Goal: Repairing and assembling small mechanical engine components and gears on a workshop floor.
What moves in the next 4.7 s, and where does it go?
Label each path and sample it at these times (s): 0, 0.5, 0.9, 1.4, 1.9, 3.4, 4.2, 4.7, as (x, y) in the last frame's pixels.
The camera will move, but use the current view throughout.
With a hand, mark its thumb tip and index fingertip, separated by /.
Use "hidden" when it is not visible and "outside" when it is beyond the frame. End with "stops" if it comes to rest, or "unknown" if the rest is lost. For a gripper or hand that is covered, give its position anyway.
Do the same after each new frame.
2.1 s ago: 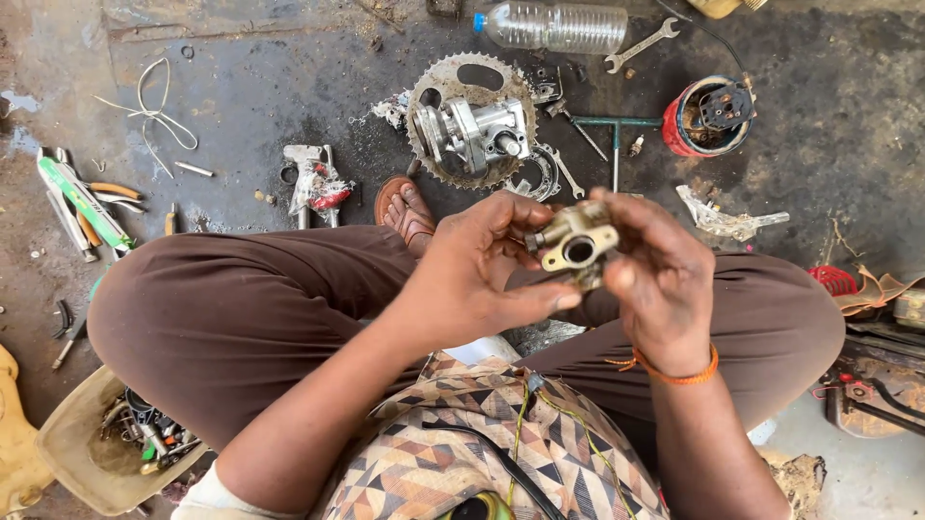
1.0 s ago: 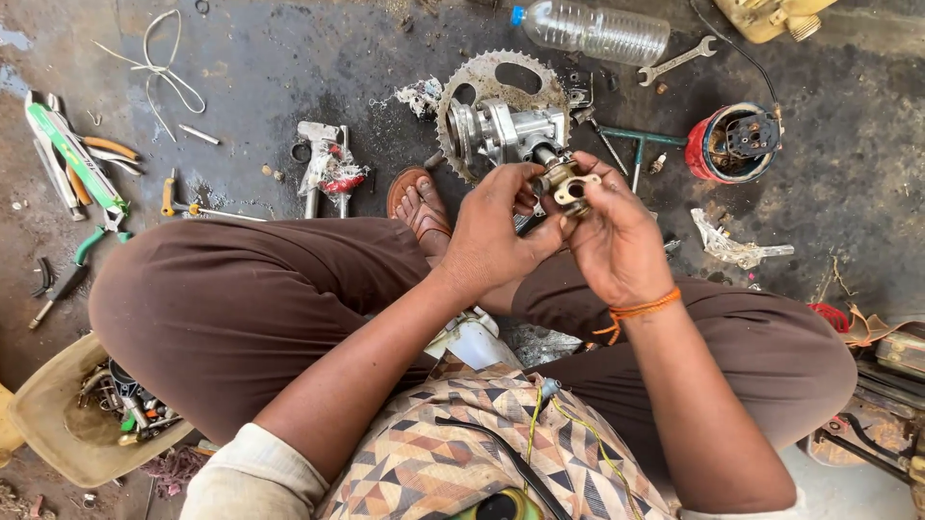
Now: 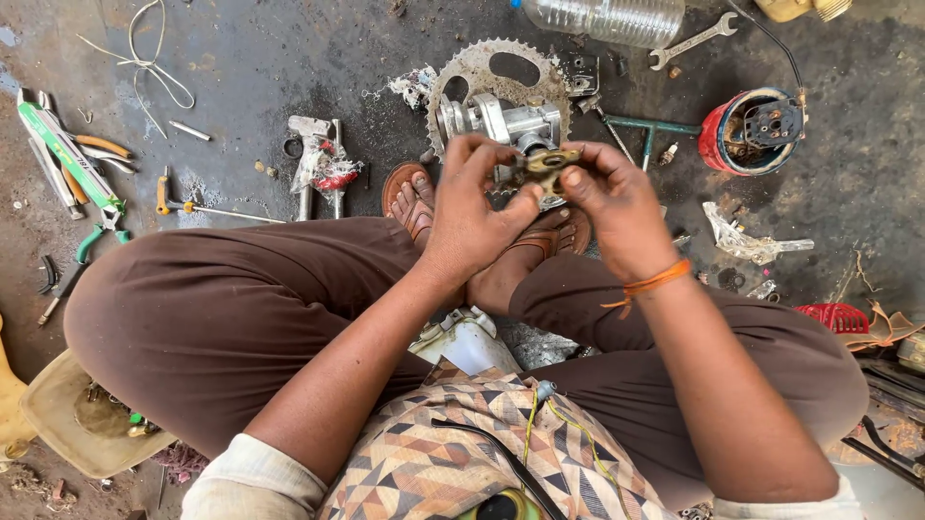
silver aluminium pump housing: (500, 124) (500, 124) (500, 124) (515, 117) (518, 115) (512, 124) stops
dirty white rag: (413, 87) (413, 87) (413, 87) (413, 87) (413, 87) (424, 84) (725, 107) (591, 170)
left hand: (531, 192)/(513, 158) (522, 183)/(504, 150) (539, 186)/(520, 141) (520, 171)/(550, 108) (519, 167)/(549, 124) (406, 113)/(406, 80) (627, 111)/(674, 73) (447, 147)/(574, 138)
right hand: (568, 175)/(561, 153) (558, 167)/(557, 144) (597, 143)/(589, 119) (583, 168)/(574, 129) (579, 162)/(571, 137) unknown

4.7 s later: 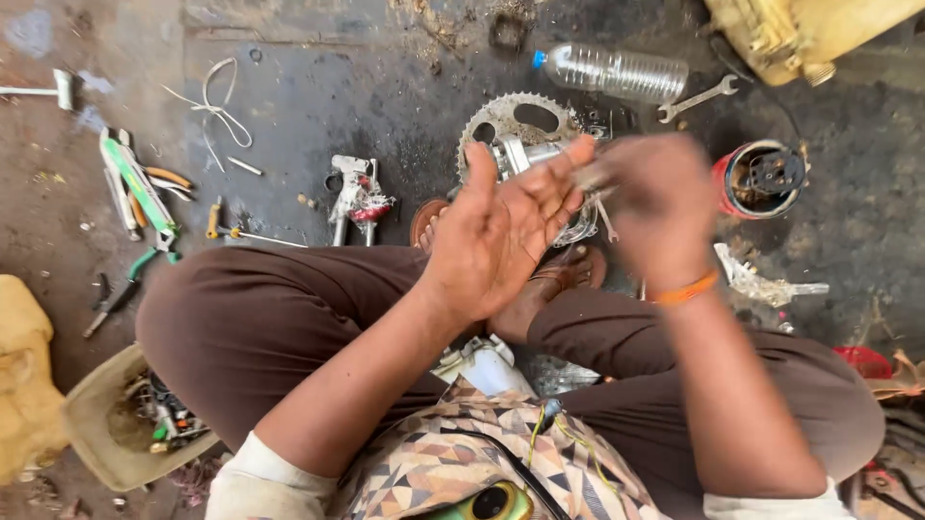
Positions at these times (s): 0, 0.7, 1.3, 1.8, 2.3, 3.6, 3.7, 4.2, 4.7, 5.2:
silver aluminium pump housing: (528, 156) (527, 172) (530, 172) (496, 165) (552, 158) (542, 161) stops
dirty white rag: (593, 176) (565, 166) (591, 162) (511, 169) hidden (503, 189) (513, 174) (538, 193) (552, 200) (575, 171)
left hand: (470, 152)/(578, 151) (539, 220)/(516, 126) (532, 220)/(508, 127) (491, 142)/(484, 112) (485, 134)/(490, 120) (505, 138)/(498, 124) (509, 140)/(499, 123) (512, 142)/(501, 114) (510, 144)/(500, 114) (504, 147)/(496, 115)
right hand: (615, 187)/(603, 170) (545, 170)/(553, 155) (578, 156)/(577, 148) (504, 175)/(496, 153) (494, 193)/(501, 155) (478, 234)/(463, 206) (503, 235)/(493, 194) (540, 240)/(532, 206) (548, 205)/(577, 191) (565, 198)/(589, 171)

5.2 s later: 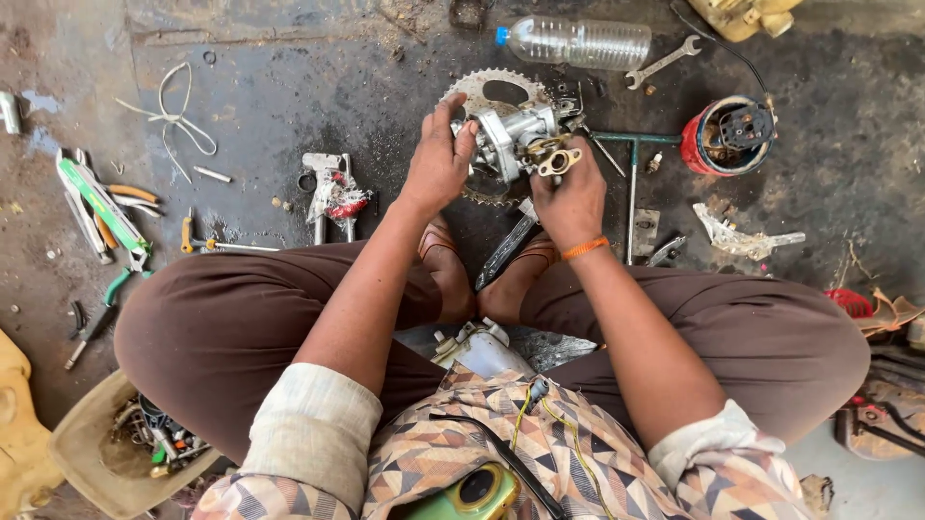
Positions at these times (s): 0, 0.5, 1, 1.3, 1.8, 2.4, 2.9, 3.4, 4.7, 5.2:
brass flanged pump cylinder: (552, 156) (555, 156) (555, 156) (555, 156) (555, 156) (555, 156) (548, 152) (545, 152) hidden (532, 126)
silver aluminium pump housing: (512, 136) (499, 134) (494, 137) (492, 134) (496, 133) (500, 133) (520, 119) (518, 117) (479, 112) (479, 112)
dirty white rag: (548, 146) (579, 110) (562, 113) (545, 139) (517, 182) hidden hidden (586, 120) (538, 259) (886, 202)
left hand: (472, 126)/(460, 95) (471, 124)/(455, 93) (465, 119)/(451, 96) (463, 119)/(449, 95) (462, 121)/(451, 96) (475, 136)/(455, 94) (521, 163)/(518, 123) (516, 167)/(515, 131) (591, 181)/(615, 149) (590, 241)/(610, 192)
right hand: (539, 173)/(560, 142) (590, 131)/(591, 99) (566, 171)/(545, 123) (547, 185)/(555, 181) (519, 194)/(523, 169) (569, 164)/(575, 159) (598, 151)/(587, 145) (580, 131)/(595, 109) (554, 291)/(555, 273) (853, 235)/(910, 235)

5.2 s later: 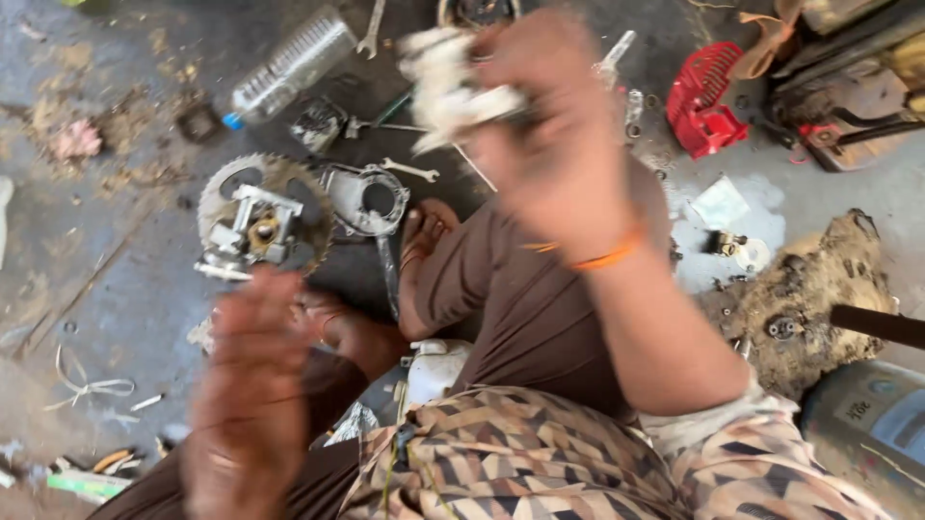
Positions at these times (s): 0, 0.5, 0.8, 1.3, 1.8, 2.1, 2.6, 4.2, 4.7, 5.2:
small round piston seal: hidden (634, 108) (634, 108) (634, 108) (644, 118) (670, 93) (708, 36) hidden hidden hidden
right hand: (474, 126)/(488, 99) (572, 212)/(569, 197) (558, 223)/(554, 212) (548, 211)/(542, 206) (631, 139)/(635, 124) (645, 124)/(658, 102) (657, 87)/(679, 41) unknown

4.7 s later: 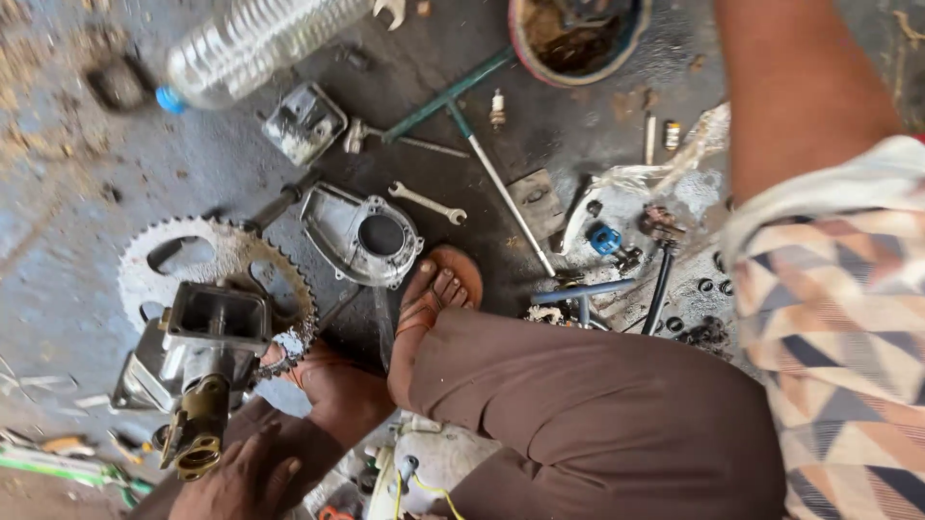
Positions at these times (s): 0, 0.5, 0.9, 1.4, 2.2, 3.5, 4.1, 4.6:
small round piston seal: hidden hidden (901, 373) outside outside outside outside outside
left hand: (290, 467)/(271, 420) (298, 460)/(279, 413) (302, 470)/(281, 424) outside outside outside outside outside

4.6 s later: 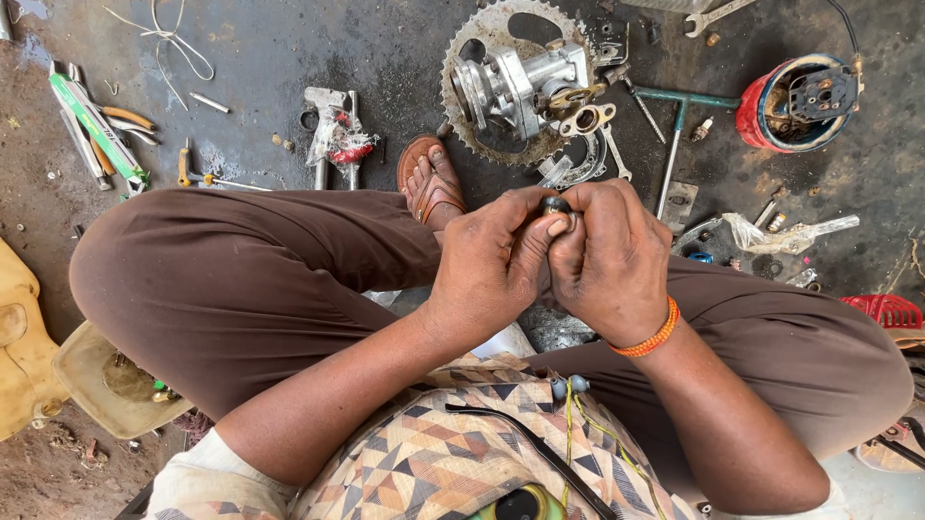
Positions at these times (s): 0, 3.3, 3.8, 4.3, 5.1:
green-handled pliers: (133, 205) (133, 205) (160, 179) (53, 152) (782, 144)
long green and white packet: (97, 127) (90, 186) (61, 153) stops
left hand: (559, 220)/(554, 196) (114, 211)/(108, 213) (176, 199)/(180, 201) (101, 206)/(108, 199) (558, 213)/(597, 187)

